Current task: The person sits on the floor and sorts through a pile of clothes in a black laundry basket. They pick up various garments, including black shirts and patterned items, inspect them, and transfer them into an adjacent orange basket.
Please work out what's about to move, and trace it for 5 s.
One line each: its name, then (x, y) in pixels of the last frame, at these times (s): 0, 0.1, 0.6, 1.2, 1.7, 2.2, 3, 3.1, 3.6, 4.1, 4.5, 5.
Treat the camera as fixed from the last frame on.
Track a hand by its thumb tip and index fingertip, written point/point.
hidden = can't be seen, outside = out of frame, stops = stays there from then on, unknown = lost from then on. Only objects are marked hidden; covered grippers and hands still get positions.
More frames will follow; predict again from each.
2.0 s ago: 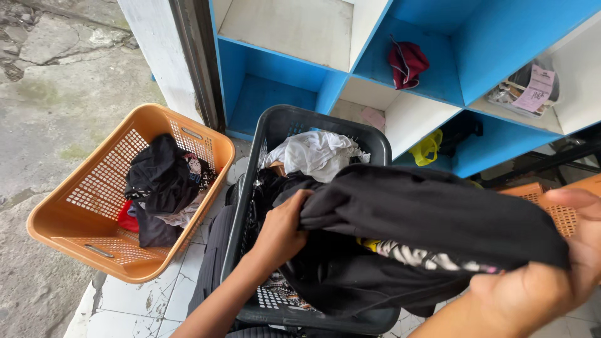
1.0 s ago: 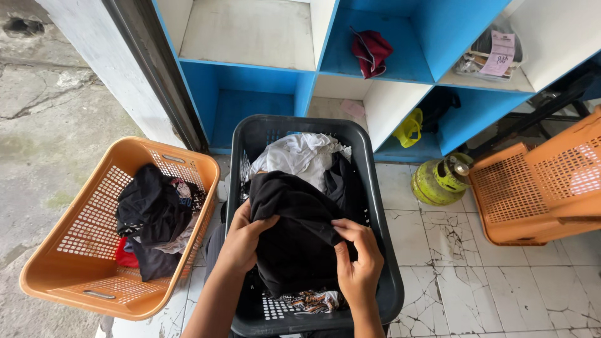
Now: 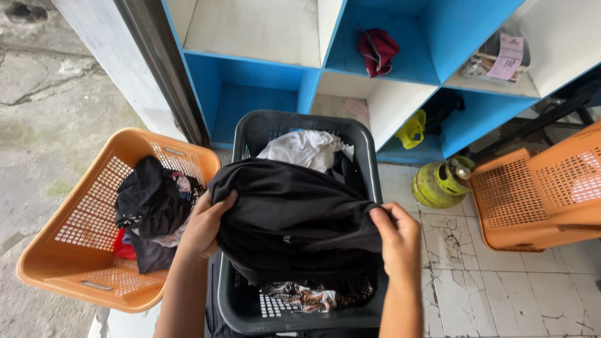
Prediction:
black T-shirt with colorful print: (296, 225) (299, 219) (330, 233) (337, 228) (313, 218) (295, 210) (266, 174) (283, 180) (332, 231) (318, 223) (306, 216) (407, 229)
left hand: (231, 193)/(236, 179) (224, 179)/(225, 172) (337, 248)/(332, 241) (314, 239)/(314, 232) (232, 166)/(220, 146) (286, 183)/(291, 182) (212, 117)/(230, 108) (181, 103)/(193, 97) (337, 208)/(318, 188) (319, 167)/(333, 172) (290, 161)/(306, 156) (302, 252)/(304, 213)
right hand: (376, 206)/(374, 212) (398, 206)/(391, 212) (409, 196)/(403, 209) (429, 192)/(418, 187) (412, 193)/(409, 201) (315, 227)/(330, 200) (325, 203)/(319, 195) (387, 177)/(379, 164) (386, 160)/(369, 158) (326, 221)/(325, 221) (346, 229)/(346, 200) unknown

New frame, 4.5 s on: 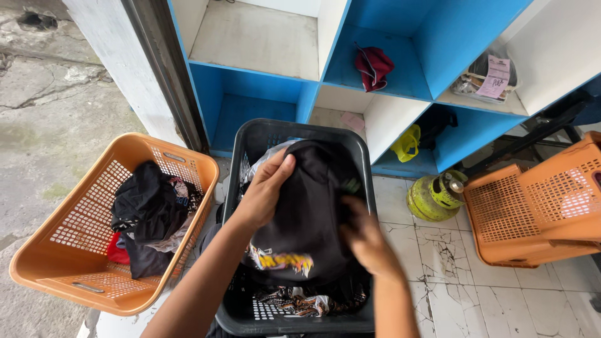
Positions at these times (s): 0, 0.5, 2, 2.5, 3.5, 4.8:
black T-shirt with colorful print: (305, 216) (401, 232) (335, 47) (299, 187) (296, 181) (261, 173)
left hand: (291, 163)/(306, 159) (300, 253)/(303, 216) (176, 11)/(182, 19) (194, 247)/(213, 231) (211, 144)/(191, 123) (253, 150)/(261, 150)

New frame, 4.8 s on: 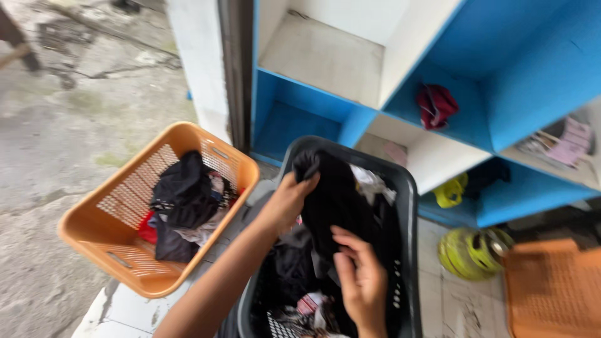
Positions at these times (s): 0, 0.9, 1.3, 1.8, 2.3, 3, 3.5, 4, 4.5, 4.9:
black T-shirt with colorful print: (333, 207) (173, 198) (198, 207) stops
black zippered trousers: (380, 249) (380, 249) (380, 249) (337, 228) (341, 207) (396, 260) (373, 253) (352, 276) (348, 270) (349, 271)
left hand: (317, 175)/(324, 176) (194, 191)/(169, 184) (309, 214)/(304, 184) (305, 207)/(304, 201) (276, 143)/(280, 141) (387, 265)/(384, 240) (349, 241)/(356, 197) (359, 235)/(378, 220) (366, 247)/(408, 237) (369, 236)/(376, 226)
right hand: (340, 254)/(340, 238) (328, 214)/(335, 197) (342, 235)/(356, 219) (337, 260)/(350, 250) (396, 267)/(410, 264) (483, 250)/(508, 224) (445, 263)/(442, 246) (407, 263)/(424, 236) (401, 252)/(404, 242) (419, 248)/(420, 238)

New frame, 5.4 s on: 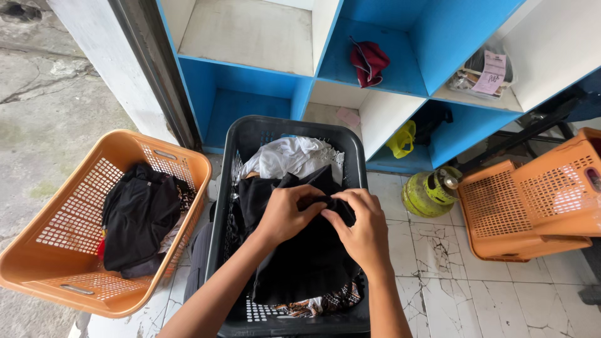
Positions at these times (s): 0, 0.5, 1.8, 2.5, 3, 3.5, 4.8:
black zippered trousers: (300, 246) (298, 249) (347, 258) (290, 235) (297, 246) (332, 233) (343, 249)
left hand: (321, 206)/(321, 196) (321, 210)/(321, 204) (305, 236)/(304, 190) (289, 207)/(303, 215) (285, 166)/(283, 163) (288, 200)/(291, 187) (298, 212)/(305, 199)
right hand: (324, 212)/(334, 198) (327, 217)/(334, 208) (430, 220)/(442, 221) (304, 234)/(317, 212) (338, 199)/(326, 201) (393, 182)/(385, 186) (402, 199)/(398, 185)

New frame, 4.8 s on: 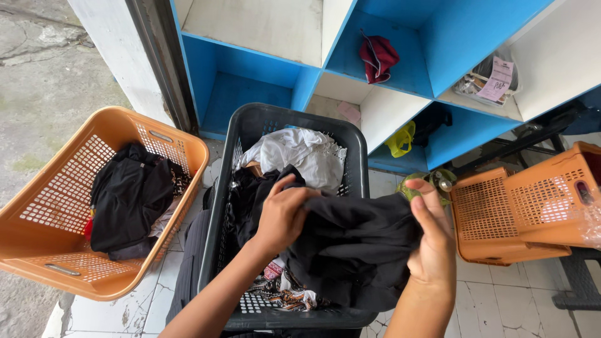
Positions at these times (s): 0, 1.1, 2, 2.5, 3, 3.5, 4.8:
black zippered trousers: (352, 246) (314, 251) (306, 223) (302, 224) (329, 220) (347, 223) (343, 233)
left hand: (309, 205)/(317, 193) (287, 202)/(302, 206) (285, 181)/(300, 185) (293, 181)/(308, 174) (306, 233)/(299, 204) (273, 194)/(267, 185) (291, 199)/(298, 210)
right hand: (417, 201)/(413, 187) (382, 237)/(393, 228) (300, 229)/(311, 227) (319, 228)/(322, 217) (406, 186)/(405, 197) (494, 194)/(473, 194) (421, 207)/(416, 197)

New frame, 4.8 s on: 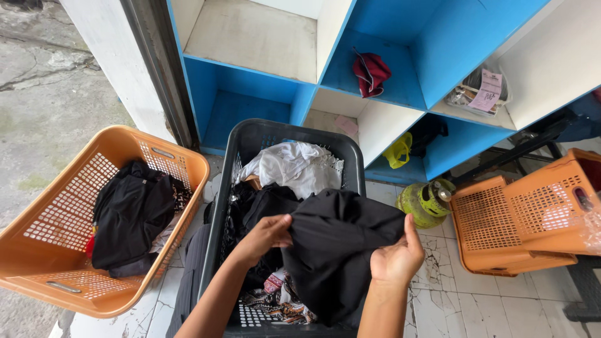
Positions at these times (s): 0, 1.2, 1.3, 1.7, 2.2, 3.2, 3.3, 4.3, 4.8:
black zippered trousers: (336, 246) (319, 155) (313, 160) (306, 207) (325, 215) (309, 217) (310, 217) (314, 202) (310, 222)
left hand: (285, 213)/(293, 224) (326, 118)/(342, 102) (322, 137)/(339, 122) (286, 224)/(290, 186) (280, 192)/(271, 163) (295, 200)/(294, 212) (296, 199)/(292, 211) (268, 171)/(279, 165) (305, 184)/(302, 180)
right hand: (411, 218)/(406, 208) (357, 150)/(365, 133) (351, 154)/(352, 140) (340, 205)/(341, 198) (410, 204)/(410, 202) (361, 273)/(374, 247) (361, 274)/(374, 249) (379, 169)/(379, 166) (322, 181)/(343, 177)

